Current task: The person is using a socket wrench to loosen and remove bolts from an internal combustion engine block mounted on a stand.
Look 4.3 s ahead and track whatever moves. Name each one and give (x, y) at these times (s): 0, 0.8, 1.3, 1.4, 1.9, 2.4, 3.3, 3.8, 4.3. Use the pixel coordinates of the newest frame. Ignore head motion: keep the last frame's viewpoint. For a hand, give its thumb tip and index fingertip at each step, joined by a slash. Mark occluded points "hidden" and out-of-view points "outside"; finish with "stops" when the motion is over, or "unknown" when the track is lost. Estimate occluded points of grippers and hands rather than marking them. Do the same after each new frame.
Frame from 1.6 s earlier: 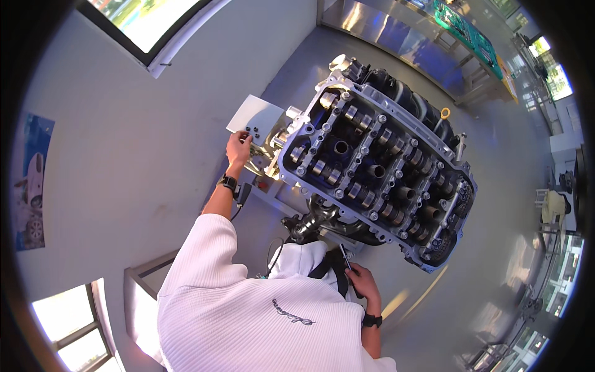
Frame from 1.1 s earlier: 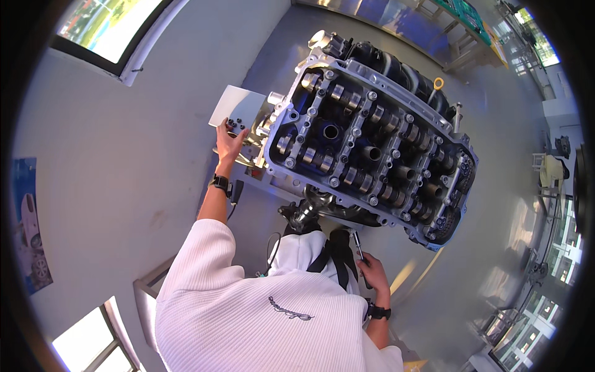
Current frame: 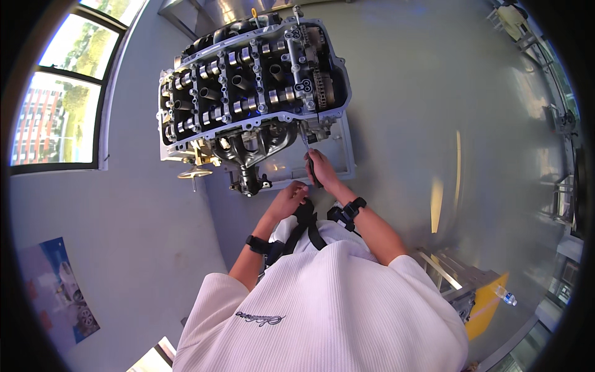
ratchet socket wrench with black handle: (310, 158) (302, 154) (302, 151) (302, 152) (298, 156) (289, 152) (273, 193) (267, 189) (272, 187)
left hand: (307, 189)/(307, 188) (311, 166)/(310, 173) (310, 160)/(308, 167) (310, 161)/(311, 165) (308, 163)/(310, 168) (291, 161)/(300, 164) (271, 196)/(283, 197) (274, 199)/(282, 193) (270, 192)/(281, 192)
right hand: (312, 151)/(307, 161) (300, 146)/(303, 151) (300, 148)/(295, 148) (300, 150)/(298, 147) (296, 153)/(294, 155) (293, 148)/(287, 150) (272, 188)/(268, 186) (267, 189)/(267, 186) (271, 185)/(273, 176)

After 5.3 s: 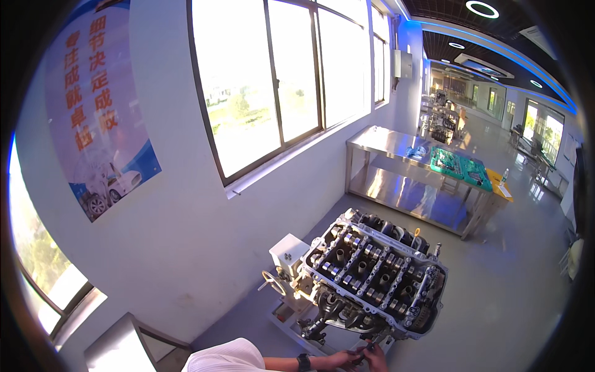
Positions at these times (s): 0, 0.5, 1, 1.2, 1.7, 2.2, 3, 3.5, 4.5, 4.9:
ratchet socket wrench with black handle: (364, 351) (362, 354) (377, 340) stops
left hand: (356, 356)/(356, 356) (358, 357)/(359, 361) (368, 346)/(369, 349) (369, 347)/(369, 350) (367, 349)/(368, 351) (368, 350)/(368, 351) (371, 349)/(371, 351) (372, 346)/(372, 348) (374, 342)/(375, 343) (376, 341)/(378, 342)
right hand: (366, 352)/(365, 349) (366, 351)/(369, 343) (376, 339)/(377, 332) (371, 341)/(378, 333) (371, 341)/(376, 336) (373, 342)/(376, 337) (373, 343)/(376, 335) (373, 341)/(375, 335) (374, 335)/(377, 331) (378, 334)/(379, 331)

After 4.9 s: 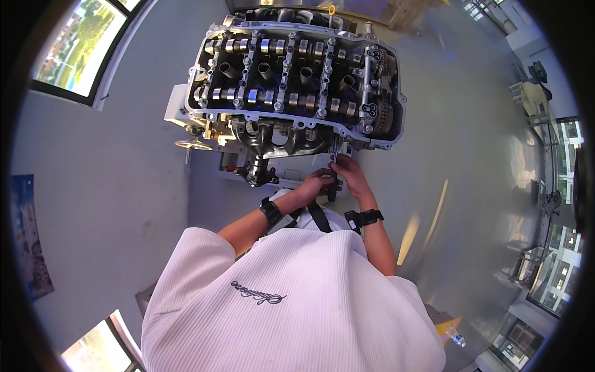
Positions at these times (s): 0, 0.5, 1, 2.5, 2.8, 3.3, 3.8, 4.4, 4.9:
ratchet socket wrench with black handle: (334, 171) (336, 168) (335, 164) (329, 171) (332, 170) (331, 171) (329, 184) (308, 210) (278, 217)
left hand: (335, 178)/(338, 176) (338, 174)/(342, 172) (334, 170)/(335, 173) (329, 169)/(330, 168) (333, 173)/(333, 169) (332, 173)/(333, 173) (332, 185)/(333, 184) (309, 214)/(310, 213) (281, 221)/(281, 219)
right hand: (332, 166)/(332, 159) (344, 139)/(333, 141) (344, 140)/(339, 136) (340, 140)/(333, 135) (338, 144)/(334, 138) (342, 141)/(335, 140) (344, 145)/(339, 141) (346, 146)/(345, 146) (345, 149)/(346, 151)

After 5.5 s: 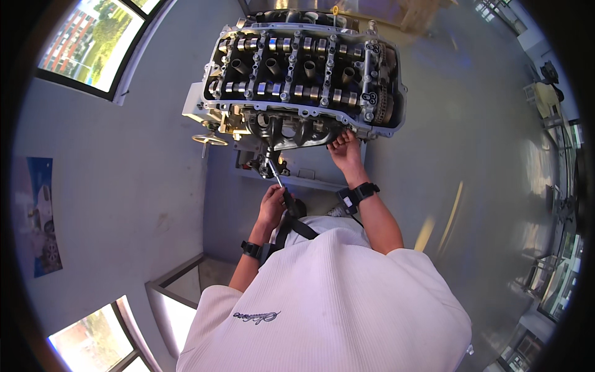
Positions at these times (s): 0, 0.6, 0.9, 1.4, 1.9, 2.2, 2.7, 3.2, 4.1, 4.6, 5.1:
ratchet socket wrench with black handle: (281, 186) (283, 185) (278, 186) (263, 197) (213, 159) (180, 137) (161, 119) (165, 109) (163, 148) (163, 164) (162, 163)
small metal nut: (345, 131) (342, 131) (334, 136) (305, 170) (220, 158) (187, 140) (168, 112) (172, 106) hidden hidden hidden
left hand: (282, 189)/(282, 188) (285, 187)/(285, 186) (280, 189)/(281, 188) (271, 193)/(273, 202) (219, 162)/(220, 159) (184, 140)/(188, 140) (168, 112)/(169, 114) (172, 105)/(172, 107) (165, 140)/(169, 145) (165, 154)/(168, 159) (165, 155)/(168, 161)
right hand: (348, 131)/(346, 136) (345, 133)/(346, 134) (339, 138)/(339, 137) (310, 172)/(308, 168) (221, 159)/(223, 157) (189, 143)/(191, 141) (212, 141)/(215, 138) (234, 152)/(236, 152) (223, 137)/(239, 131) (220, 139)/(234, 135) (219, 153)/(232, 149)

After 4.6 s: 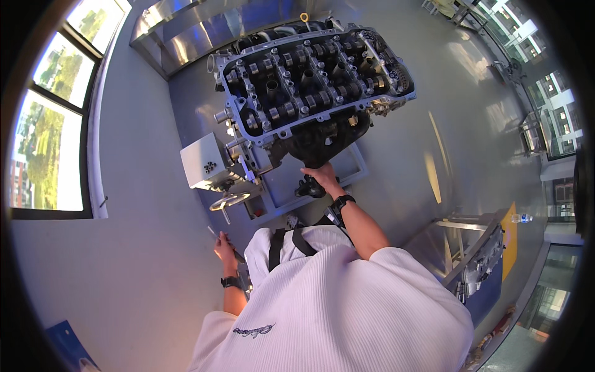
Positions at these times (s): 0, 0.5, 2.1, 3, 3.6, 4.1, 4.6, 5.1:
ratchet socket wrench with black handle: (226, 245) (224, 245) hidden hidden (514, 211) (521, 214) (522, 220) (524, 222)
black exhaust manifold: (321, 147) (329, 154) (481, 282) (529, 288) (521, 290) (522, 278) stops
left hand: (221, 233)/(228, 236) (223, 234)/(230, 238) (410, 229)/(404, 231) (500, 229)/(498, 226) (514, 214)/(512, 214) (521, 217)/(519, 216) (522, 224)/(520, 222) (523, 225)/(522, 224)
right hand: (304, 172)/(310, 162) (312, 186)/(318, 176) (492, 290)/(490, 285) (532, 284)/(530, 282) (521, 288)/(518, 291) (523, 277)/(520, 279) stops

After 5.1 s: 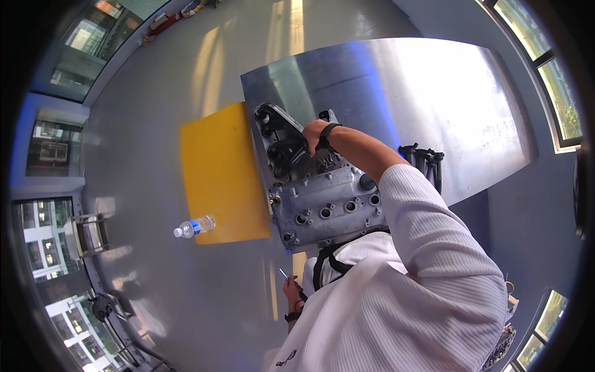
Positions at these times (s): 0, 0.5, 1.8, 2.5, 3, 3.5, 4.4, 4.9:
ratchet socket wrench with black handle: (292, 284) (317, 277) (521, 248) (533, 244) (539, 255) (531, 251) (523, 261) (478, 308)
black exhaust manifold: (286, 141) (314, 140) stops
bunch of small dark nuts: hidden hidden (542, 312) (541, 307) (541, 308) (535, 315) (567, 250) (554, 247)
left hand: (293, 276)/(298, 279) (323, 271)/(320, 271) (521, 251)/(519, 250) (532, 247)/(530, 248) (538, 257)/(536, 259) (530, 253)/(528, 255) (525, 261)/(522, 265) (480, 304)/(482, 305)
right hand: (314, 158)/(314, 144) (385, 220)/(389, 213) (529, 304)/(526, 305) (538, 306)/(536, 308) (538, 305)/(536, 307) (532, 317)/(531, 315) (564, 246)/(564, 249) (547, 229)/(545, 231)

